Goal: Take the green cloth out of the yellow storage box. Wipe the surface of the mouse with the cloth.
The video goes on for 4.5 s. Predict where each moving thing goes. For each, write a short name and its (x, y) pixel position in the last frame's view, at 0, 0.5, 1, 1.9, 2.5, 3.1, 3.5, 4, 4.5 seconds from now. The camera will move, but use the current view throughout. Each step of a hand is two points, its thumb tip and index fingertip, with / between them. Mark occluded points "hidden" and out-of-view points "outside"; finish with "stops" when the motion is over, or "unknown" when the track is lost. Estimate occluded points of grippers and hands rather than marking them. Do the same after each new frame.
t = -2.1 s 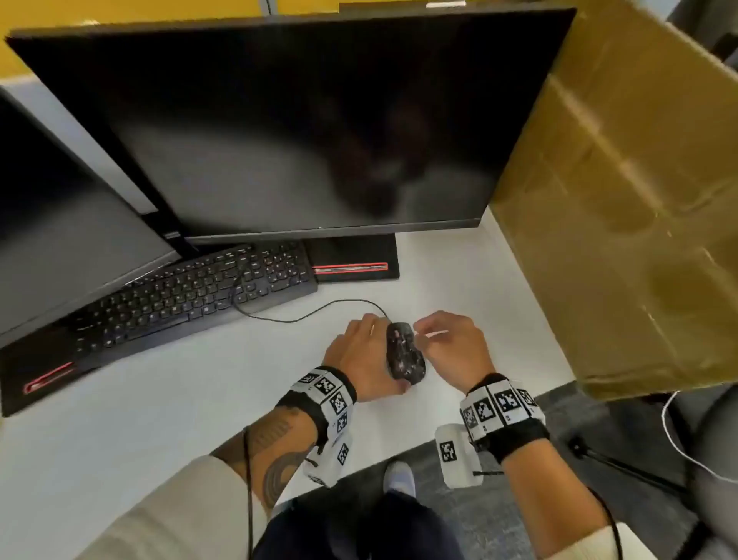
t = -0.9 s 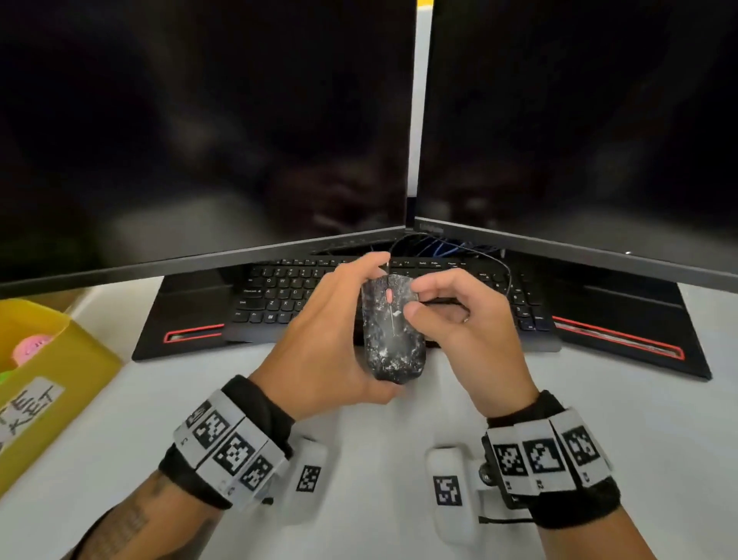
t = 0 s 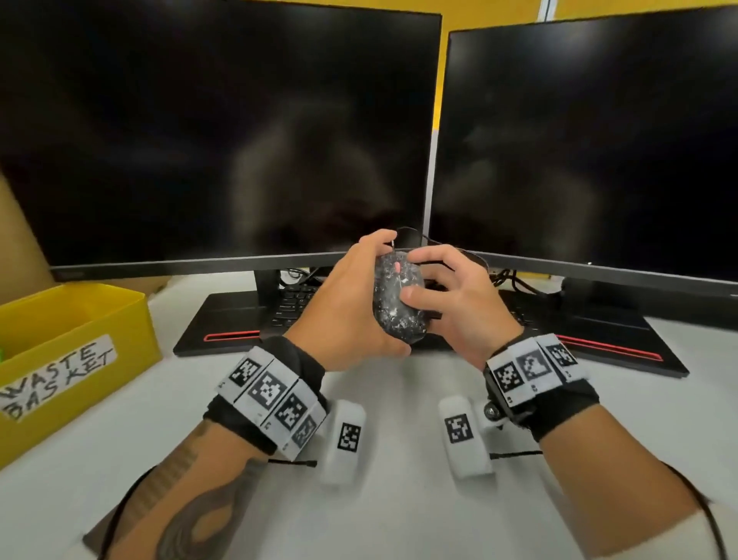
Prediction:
dark wired computer mouse: (399, 298) (370, 289) (281, 329) (224, 337) (289, 264) (456, 242) (433, 274) (437, 265) (392, 254)
green microfiber cloth: outside outside outside (15, 356) (162, 241) (377, 335) (385, 351) (395, 380) (395, 380)
left hand: (410, 353)/(393, 237) (380, 349)/(365, 226) (225, 298)/(203, 257) outside (68, 124)/(63, 105) (366, 231)/(379, 250) (373, 248)/(400, 267) (380, 275)/(408, 270) (391, 269)/(392, 255)
right hand: (402, 295)/(406, 262) (378, 293)/(393, 243) (289, 333)/(284, 307) (230, 347)/(226, 321) (298, 270)/(291, 248) (467, 248)/(450, 226) (444, 284)/(431, 260) (451, 269)/(437, 246) (427, 276)/(423, 277)

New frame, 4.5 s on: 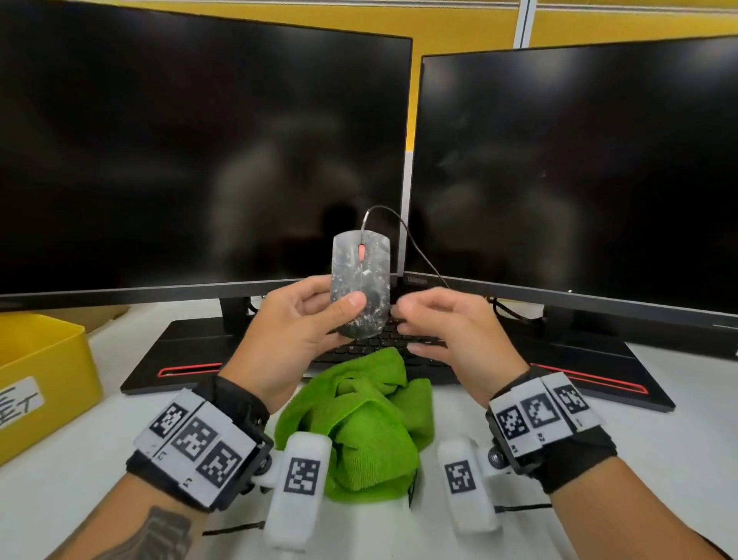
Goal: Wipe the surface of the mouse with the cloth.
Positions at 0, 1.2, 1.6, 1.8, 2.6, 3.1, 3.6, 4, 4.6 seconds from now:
dark wired computer mouse: (361, 283) (354, 279) (355, 293) (356, 300) (356, 300) (358, 300) (364, 301) (365, 302) (369, 296)
green microfiber cloth: (362, 423) (429, 363) (424, 368) (414, 381) (414, 385) (415, 394) (420, 392) (417, 396) (432, 383)
left hand: (358, 301)/(362, 284) (331, 274)/(361, 276) (335, 268)/(366, 275) (340, 274)/(372, 284) (340, 274)/(369, 286) (341, 276)/(368, 285) stops
right hand: (399, 306)/(395, 306) (452, 266)/(428, 273) (426, 274)/(423, 253) (395, 292)/(392, 273) (395, 293)/(384, 284) (395, 305)/(385, 299) (403, 303)/(390, 292) (399, 310)/(381, 304) (451, 292)/(438, 278)

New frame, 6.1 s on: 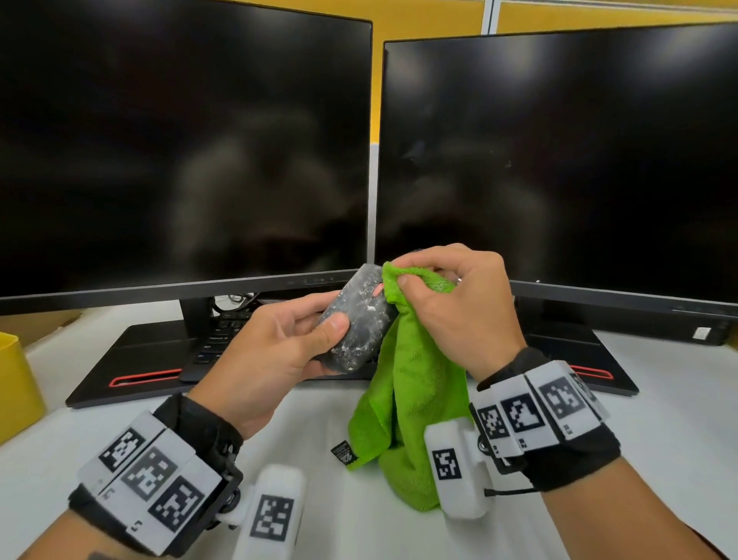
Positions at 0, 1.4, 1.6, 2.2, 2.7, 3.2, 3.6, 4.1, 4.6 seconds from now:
dark wired computer mouse: (360, 318) (351, 311) (357, 317) (355, 316) (357, 318) (350, 313) (347, 308) (350, 309) (347, 314)
green microfiber cloth: (409, 387) (411, 395) (409, 395) (412, 399) (409, 400) (405, 410) stops
left hand: (341, 320)/(358, 296) (331, 311)/(349, 290) (341, 318)/(356, 295) (340, 317)/(353, 293) (344, 320)/(357, 295) (338, 316)/(351, 293) (336, 311)/(349, 290) (337, 310)/(352, 290) (337, 303)/(352, 300)
right hand: (403, 273)/(392, 263) (382, 289)/(385, 281) (384, 283)/(391, 278) (387, 292)/(388, 287) (380, 296)/(381, 293) (357, 319)/(358, 310) (354, 322)/(353, 310) (368, 317)/(367, 310) (356, 319)/(354, 306)

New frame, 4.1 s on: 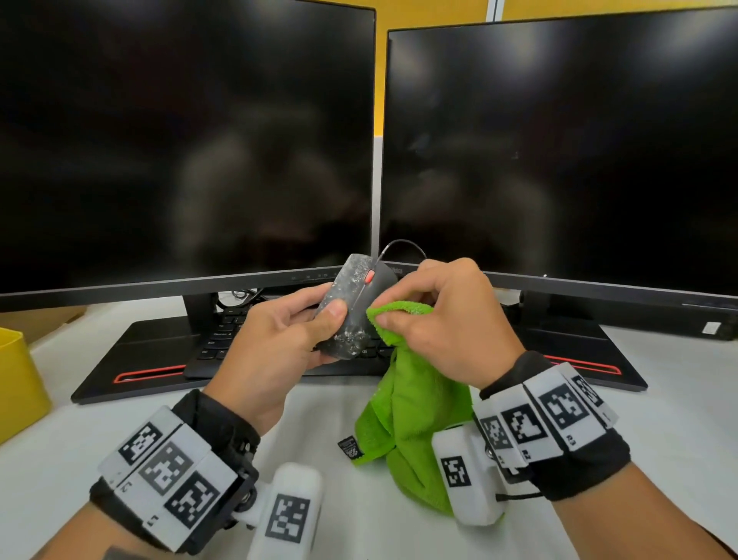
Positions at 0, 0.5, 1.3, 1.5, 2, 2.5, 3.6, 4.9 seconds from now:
dark wired computer mouse: (355, 305) (352, 310) (354, 306) (351, 305) (344, 301) (350, 300) (366, 292) (383, 291)
green microfiber cloth: (415, 404) (411, 407) (405, 412) (412, 409) (406, 411) (403, 418) (409, 404) (402, 414)
left hand: (341, 306)/(357, 285) (341, 298)/(356, 295) (339, 295)/(355, 297) (334, 291)/(350, 296) (328, 288)/(348, 295) (333, 291)/(351, 296) (334, 281)/(362, 282) (363, 339)/(381, 325)
right hand: (373, 313)/(372, 305) (361, 315)/(359, 301) (356, 331)/(350, 321) (372, 323)/(369, 317) (366, 331)/(362, 320) (350, 336)/(343, 326) (406, 268)/(381, 301) (402, 268)/(374, 278)

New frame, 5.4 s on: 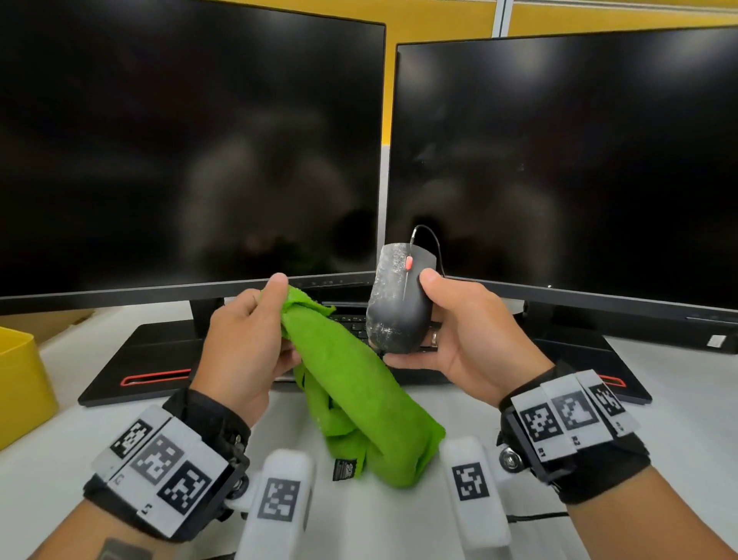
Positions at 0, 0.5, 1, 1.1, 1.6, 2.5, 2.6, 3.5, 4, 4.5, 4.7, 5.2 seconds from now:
dark wired computer mouse: (400, 298) (381, 318) (372, 338) (373, 333) (370, 339) (381, 325) (385, 325) (379, 337) (384, 335) (388, 314) (393, 303) (383, 313)
green microfiber cloth: (360, 390) (341, 373) (344, 393) (344, 392) (342, 395) (351, 388) (354, 389) (346, 395) (351, 396) (363, 409) (366, 412) (362, 405)
left hand: (282, 273)/(292, 304) (320, 282)/(327, 268) (342, 303)/(346, 278) (341, 303)/(341, 280) (335, 301)/(331, 287) (345, 301)/(352, 280) (355, 308)/(365, 288) (353, 310)/(360, 293) (367, 322)/(372, 305) (386, 351)/(389, 329) (397, 364)/(397, 337) (388, 348)/(383, 323)
right hand: (422, 275)/(391, 288) (395, 292)/(371, 310) (377, 304)/(359, 327) (379, 301)/(359, 324) (372, 305)/(359, 328) (388, 291)/(362, 312) (387, 290)/(364, 311) (378, 301)/(359, 324) (380, 302)/(367, 326) (395, 285)/(370, 305) (411, 276)/(379, 286) (395, 285)/(370, 305)

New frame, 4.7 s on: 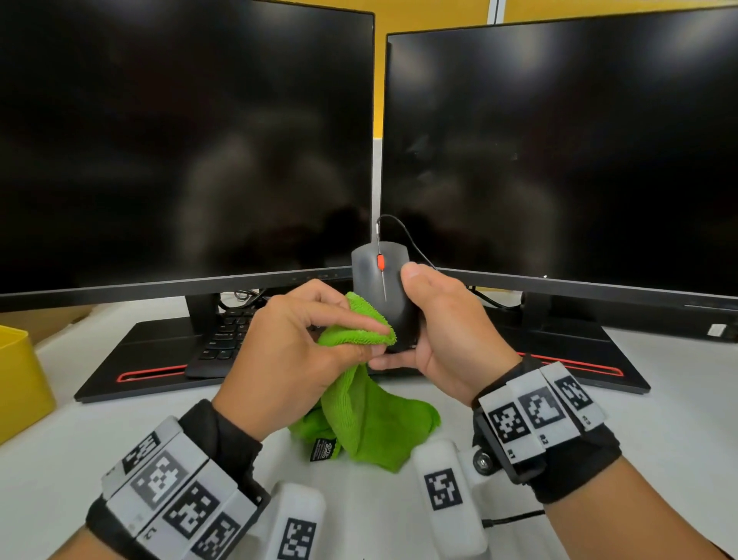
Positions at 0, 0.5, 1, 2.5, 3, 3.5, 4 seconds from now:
dark wired computer mouse: (386, 294) (377, 304) (398, 282) (314, 294) (319, 327) (342, 356) (340, 357)
green microfiber cloth: (357, 402) (354, 396) (353, 397) (386, 367) (388, 366) (402, 367) (394, 373)
left hand: (389, 354)/(389, 327) (380, 338)/(374, 313) (360, 329)/(356, 311) (315, 278)/(323, 263) (330, 289)/(343, 290) (374, 311)/(370, 324) (384, 318)/(386, 327)
right hand: (404, 266)/(371, 277) (388, 276)/(363, 297) (422, 257)/(392, 266) (426, 321)/(399, 278) (403, 317)/(396, 269) (379, 280)/(374, 279) (387, 319)/(388, 291)

